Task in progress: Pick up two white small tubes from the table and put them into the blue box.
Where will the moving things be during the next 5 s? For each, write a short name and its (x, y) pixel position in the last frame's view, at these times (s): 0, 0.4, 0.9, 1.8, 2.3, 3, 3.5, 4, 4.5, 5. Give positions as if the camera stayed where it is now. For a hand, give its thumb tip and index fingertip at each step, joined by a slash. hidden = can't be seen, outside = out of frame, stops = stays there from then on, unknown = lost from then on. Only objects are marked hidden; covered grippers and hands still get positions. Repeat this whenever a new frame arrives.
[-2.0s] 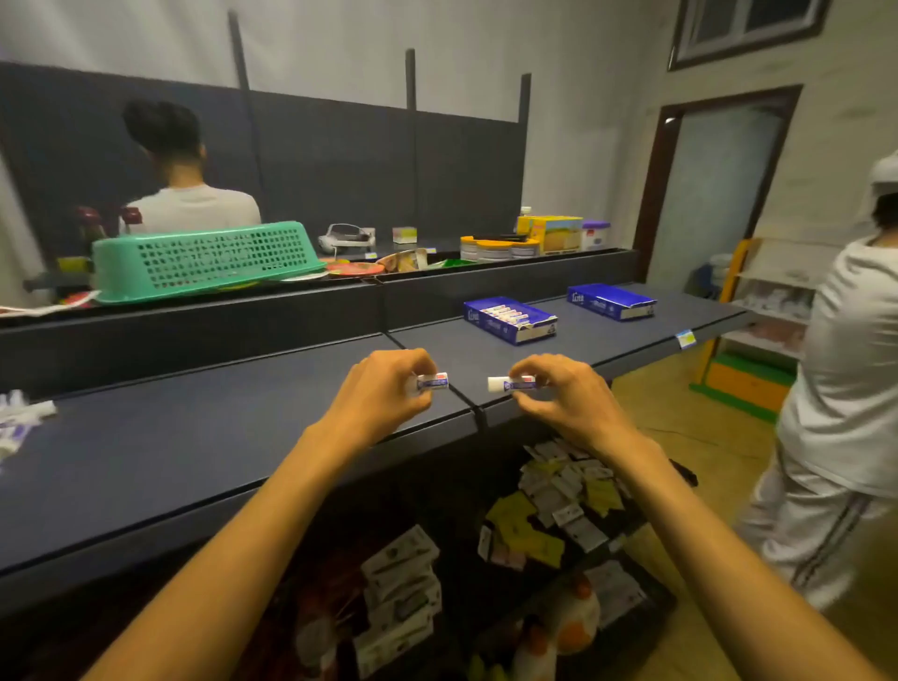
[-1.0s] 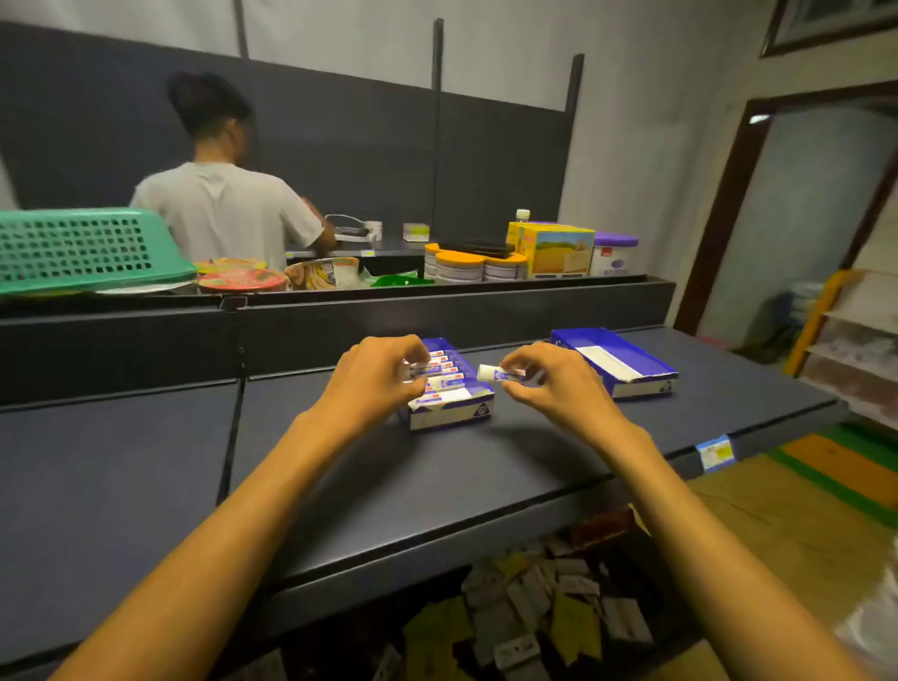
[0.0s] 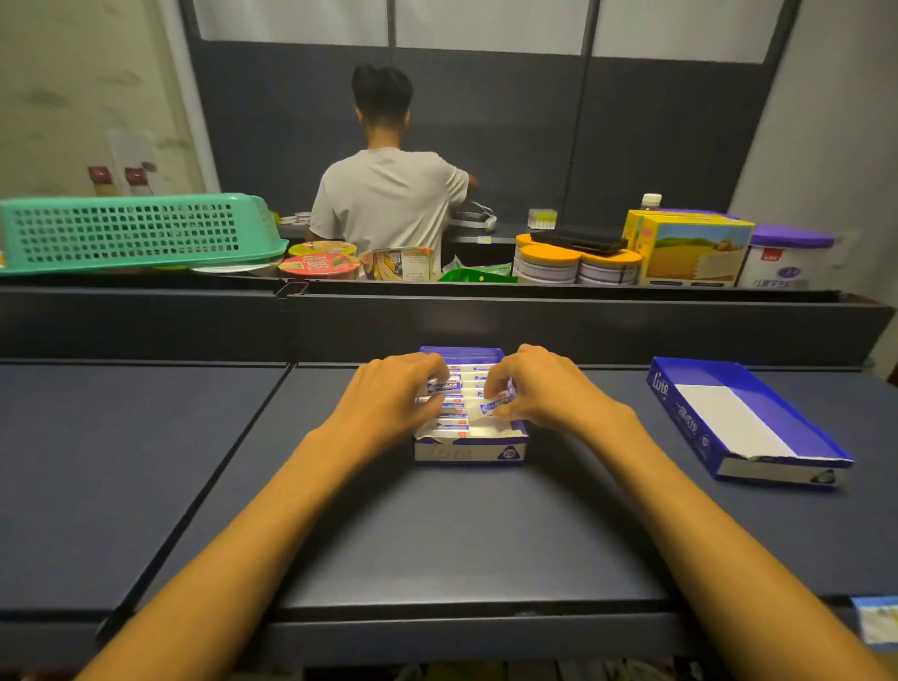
small white tube with blue label: (442, 386) (443, 387) (441, 388) (502, 400) (498, 414) (496, 418) (497, 419) (499, 416) (500, 418) hidden
left hand: (447, 393)/(444, 377) (447, 394)/(445, 376) (449, 393)/(445, 375) (509, 420)/(503, 395) (494, 419)/(498, 399) (490, 425)/(494, 406) (489, 420)/(491, 409) (495, 413)/(500, 404) (497, 414)/(502, 405) (325, 393)/(318, 356)
right hand: (489, 412)/(484, 391) (485, 416)/(485, 397) (478, 406)/(477, 391) (511, 401)/(507, 388) (506, 402)/(510, 389) (506, 404)/(510, 389) (505, 407)/(510, 392) (504, 407)/(509, 395) (507, 402)/(505, 386) (446, 381)/(444, 341)

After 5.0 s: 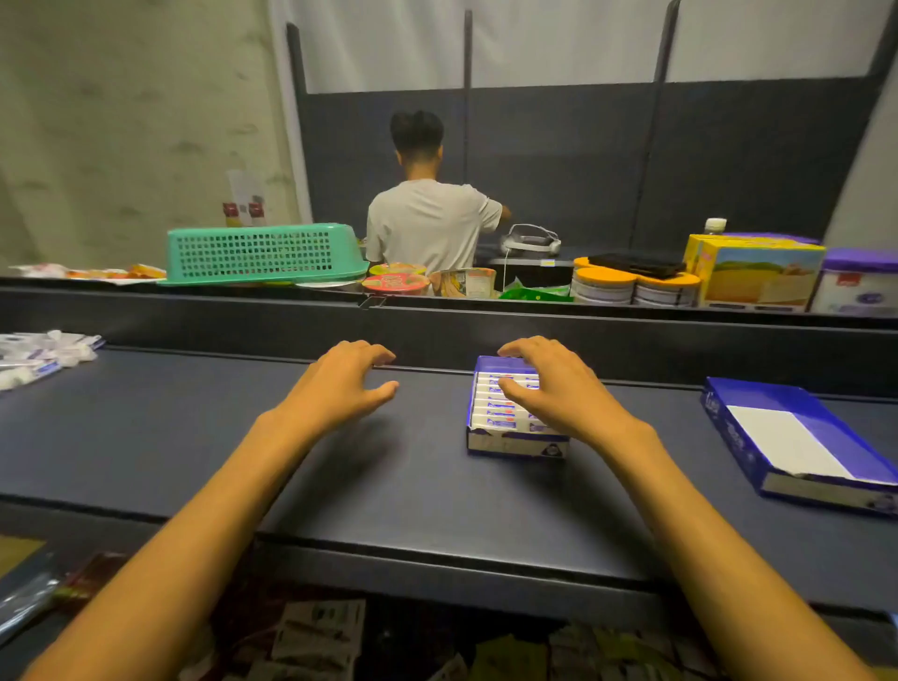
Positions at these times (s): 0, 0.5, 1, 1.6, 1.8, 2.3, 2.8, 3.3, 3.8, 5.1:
small white tube with blue label: hidden hidden hidden hidden hidden (26, 352) (26, 352) (28, 357) (24, 359) outside
left hand: (398, 384)/(394, 355) (138, 440)/(143, 390) outside outside outside outside outside outside outside outside
right hand: (499, 381)/(498, 347) (226, 425)/(237, 377) outside outside outside (6, 355)/(36, 332) (1, 353)/(28, 332) (27, 365)/(19, 353) (16, 370)/(15, 358) outside

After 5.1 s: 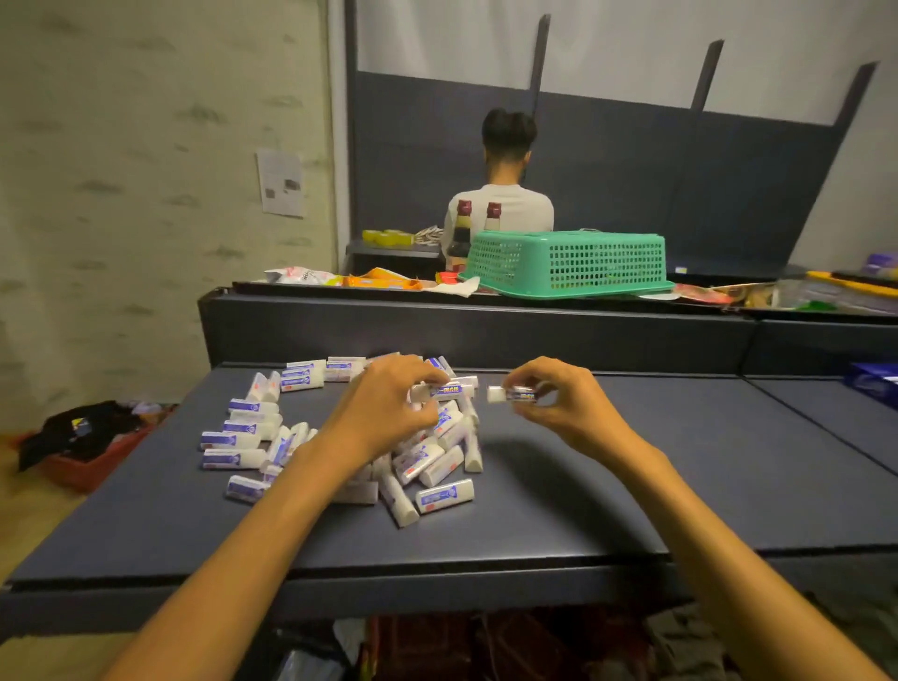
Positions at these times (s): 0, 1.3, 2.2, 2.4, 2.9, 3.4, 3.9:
small white tube with blue label: (441, 392) outside outside outside outside outside outside
small white tube with blue label: (512, 395) outside outside outside outside outside outside
left hand: (430, 406)/(444, 383) outside outside outside outside outside outside
right hand: (515, 408)/(505, 390) outside outside outside outside outside outside

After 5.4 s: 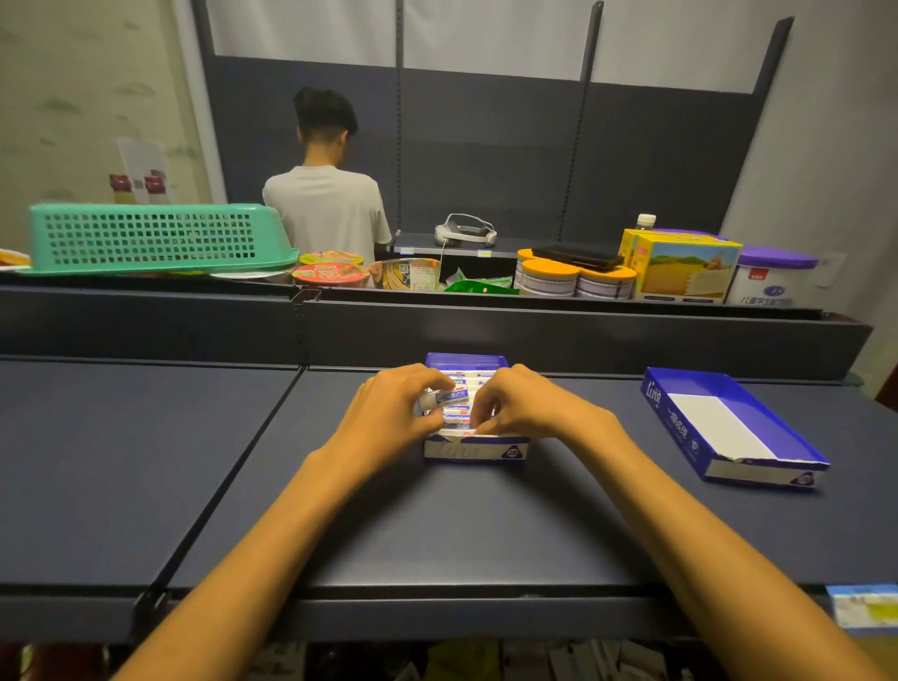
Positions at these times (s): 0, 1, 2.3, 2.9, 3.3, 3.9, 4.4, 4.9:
small white tube with blue label: (443, 399) (500, 425) (491, 415) (502, 424) stops
left hand: (445, 410)/(450, 383) (486, 429)/(498, 415) (475, 417)/(481, 402) (486, 430)/(500, 423) (487, 428)/(497, 419) (505, 421)/(516, 414) (490, 427)/(513, 422) (489, 423)/(502, 429)
right hand: (475, 428)/(474, 419) (518, 418)/(518, 403) (514, 418)/(513, 409) (514, 419)/(514, 408) (518, 415)/(514, 408) (519, 413)/(515, 408) (514, 419)/(515, 409) (514, 420)/(514, 411)

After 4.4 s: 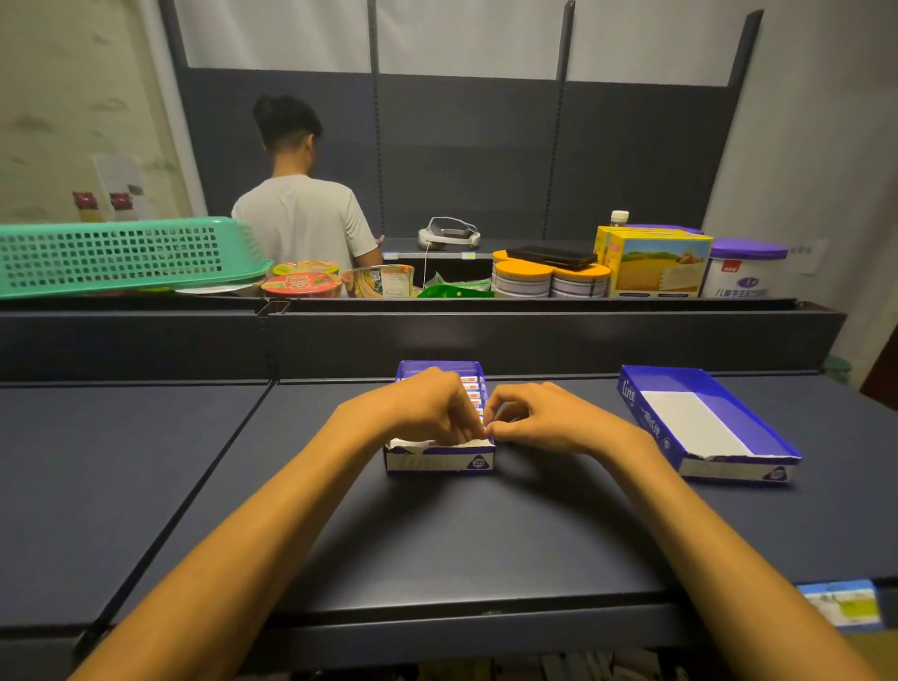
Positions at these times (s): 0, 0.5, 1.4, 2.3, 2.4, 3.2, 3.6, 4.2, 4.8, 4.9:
left hand: (459, 435)/(483, 428) (457, 432)/(471, 437) (441, 436)/(452, 428) (149, 483)/(149, 427) (7, 524)/(20, 458) outside outside outside outside outside
right hand: (482, 426)/(484, 415) (482, 427)/(483, 417) (481, 428)/(481, 415) (237, 466)/(245, 408) (124, 497)/(142, 432) outside outside outside outside outside

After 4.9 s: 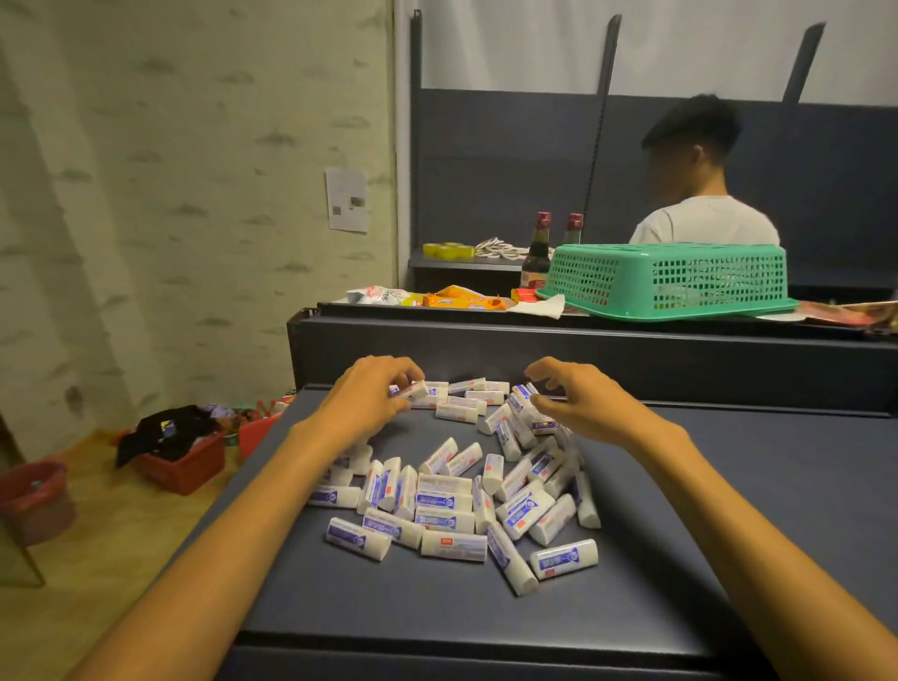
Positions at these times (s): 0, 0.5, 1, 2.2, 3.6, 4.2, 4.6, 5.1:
small white tube with blue label: (408, 392) (454, 380) (450, 384) (443, 391) outside outside outside outside
small white tube with blue label: hidden hidden (525, 392) (548, 399) outside outside outside outside
left hand: (412, 405)/(423, 379) (457, 393)/(467, 371) (458, 394)/(464, 368) (451, 397)/(454, 376) outside outside outside outside
right hand: (532, 397)/(525, 372) (545, 392)/(529, 377) (516, 416)/(505, 375) (538, 395)/(538, 387) outside outside outside outside

